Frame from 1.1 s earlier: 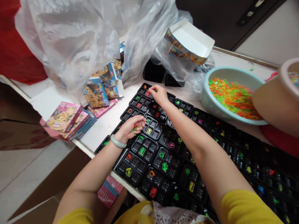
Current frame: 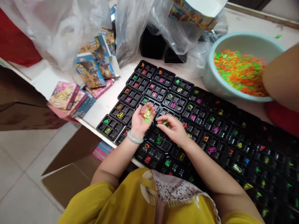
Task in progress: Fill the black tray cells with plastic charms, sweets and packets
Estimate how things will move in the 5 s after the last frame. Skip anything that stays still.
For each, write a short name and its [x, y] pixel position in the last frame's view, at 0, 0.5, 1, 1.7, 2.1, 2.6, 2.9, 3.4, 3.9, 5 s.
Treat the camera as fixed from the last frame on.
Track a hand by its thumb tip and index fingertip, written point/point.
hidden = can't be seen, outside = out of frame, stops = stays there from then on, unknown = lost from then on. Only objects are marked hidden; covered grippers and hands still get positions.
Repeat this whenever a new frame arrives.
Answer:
handful of neon plastic charms: [146, 114] [151, 121] [155, 118] [154, 119] [154, 119] [152, 122] [152, 122] [151, 123] [162, 126] [254, 179]
left hand: [142, 104]/[148, 103] [147, 108]/[156, 105] [150, 108]/[156, 107] [147, 108]/[156, 104] [148, 109]/[155, 105] [143, 109]/[155, 105] [147, 112]/[153, 110] [146, 112]/[153, 111] [158, 116]/[167, 114] [247, 160]/[271, 176]
right hand: [158, 123]/[156, 119] [152, 119]/[149, 113] [158, 112]/[154, 112] [159, 111]/[155, 110] [161, 110]/[158, 108] [156, 116]/[152, 115] [157, 113]/[153, 112] [160, 114]/[155, 110] [168, 127]/[162, 123] [289, 189]/[281, 180]

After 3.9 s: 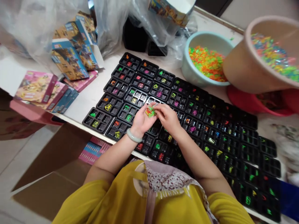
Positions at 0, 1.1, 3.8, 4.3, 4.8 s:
handful of neon plastic charms: [150, 111] [222, 142] hidden hidden hidden
left hand: [146, 103]/[154, 100] [217, 129]/[231, 136] [284, 54]/outside outside outside
right hand: [156, 111]/[151, 109] [242, 141]/[237, 137] [262, 144]/[250, 140] [248, 144]/[240, 140] [282, 125]/[266, 117]

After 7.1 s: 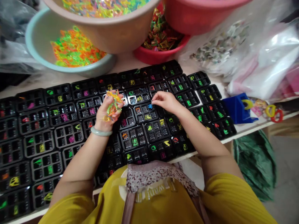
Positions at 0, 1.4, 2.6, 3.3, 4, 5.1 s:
handful of translucent multicoloured charms: [114, 105] [116, 114] [108, 116] [121, 119] [111, 128] [121, 143]
translucent light blue charm: [152, 103] [174, 100] stops
translucent yellow charm: hidden hidden hidden [125, 109] [130, 115] [130, 113]
left hand: [112, 93]/[115, 90] [116, 104]/[116, 101] [108, 106]/[108, 104] [127, 113]/[123, 107] [116, 123]/[117, 115] [130, 141]/[132, 132]
right hand: [151, 102]/[153, 101] [148, 99]/[145, 99] [113, 106]/[112, 102] [123, 111]/[123, 111] [131, 113]/[128, 113] [139, 130]/[136, 131]

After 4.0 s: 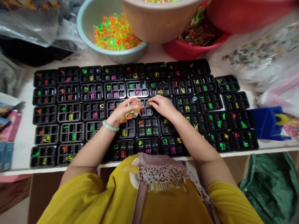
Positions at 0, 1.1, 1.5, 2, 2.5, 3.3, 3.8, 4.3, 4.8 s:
handful of translucent multicoloured charms: [132, 111] [139, 127] [141, 135] [143, 139] [137, 135] [147, 132] [169, 128] [174, 107] [174, 91]
translucent red key charm: hidden hidden [151, 131] [153, 136] [154, 141] stops
translucent pink key charm: hidden hidden hidden [156, 138] [186, 134] [224, 131] hidden hidden hidden
pale pink key charm: hidden hidden hidden hidden hidden hidden hidden [182, 100] [190, 80]
left hand: [139, 106]/[139, 101] [148, 127]/[149, 119] [152, 135]/[151, 128] [152, 139]/[150, 135] [146, 134]/[144, 128] [155, 128]/[154, 124] [181, 130]/[176, 123] [188, 106]/[182, 101] [186, 85]/[180, 84]
right hand: [151, 102]/[148, 102] [156, 119]/[153, 120] [152, 131]/[152, 132] [160, 135]/[161, 135] [191, 133]/[191, 131] [229, 130]/[228, 128] [199, 118]/[197, 115] [184, 99]/[183, 98] [194, 77]/[193, 76]

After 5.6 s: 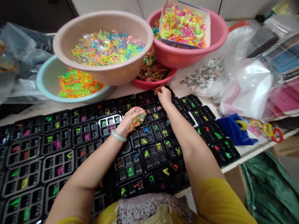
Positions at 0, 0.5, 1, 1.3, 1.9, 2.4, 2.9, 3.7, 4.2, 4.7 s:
handful of translucent multicoloured charms: [138, 119] [130, 123] [117, 131] [108, 135] [88, 140] [136, 126] [155, 114] [165, 117] [166, 118] [173, 122]
translucent orange key charm: hidden hidden hidden hidden hidden [144, 117] [170, 90] hidden hidden hidden
left hand: [145, 111]/[142, 111] [138, 115]/[135, 114] [125, 123]/[123, 123] [114, 126]/[114, 124] [96, 129]/[94, 130] [145, 118]/[139, 117] [165, 108]/[158, 106] [176, 111]/[168, 109] [178, 114]/[171, 111] [188, 120]/[180, 116]
right hand: [156, 91]/[155, 90] [139, 111]/[138, 111] [126, 125]/[125, 125] [119, 121]/[121, 121] [105, 117]/[104, 116] [142, 115]/[143, 114] [173, 90]/[171, 90] [171, 111]/[171, 111] [178, 97]/[175, 95] [190, 106]/[189, 106]

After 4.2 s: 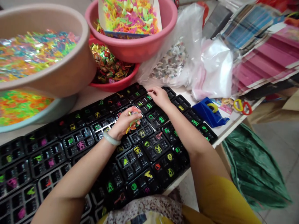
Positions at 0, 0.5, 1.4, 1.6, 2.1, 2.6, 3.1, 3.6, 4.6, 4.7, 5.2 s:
handful of translucent multicoloured charms: [133, 121] [142, 123] [130, 124] [135, 127] [146, 129] [153, 134] [150, 134] [150, 137] [140, 147] [137, 159] outside
translucent coral key charm: hidden [154, 107] [184, 92] [185, 96] [181, 97] stops
left hand: [144, 115]/[140, 112] [155, 118]/[150, 115] [141, 117]/[137, 115] [145, 120]/[141, 117] [156, 121]/[151, 119] [165, 126]/[158, 123] [162, 127]/[156, 124] [161, 130]/[155, 129] [150, 139]/[149, 136] [149, 149]/[147, 148] [112, 209]/[117, 209]
right hand: [147, 94]/[144, 92] [158, 102]/[157, 102] [186, 90]/[185, 89] [187, 93]/[184, 92] [152, 125]/[151, 115] [160, 123]/[159, 122] [205, 111]/[201, 109] [177, 115]/[175, 113] [164, 120]/[159, 116] [152, 153]/[147, 138] [116, 198]/[118, 192]

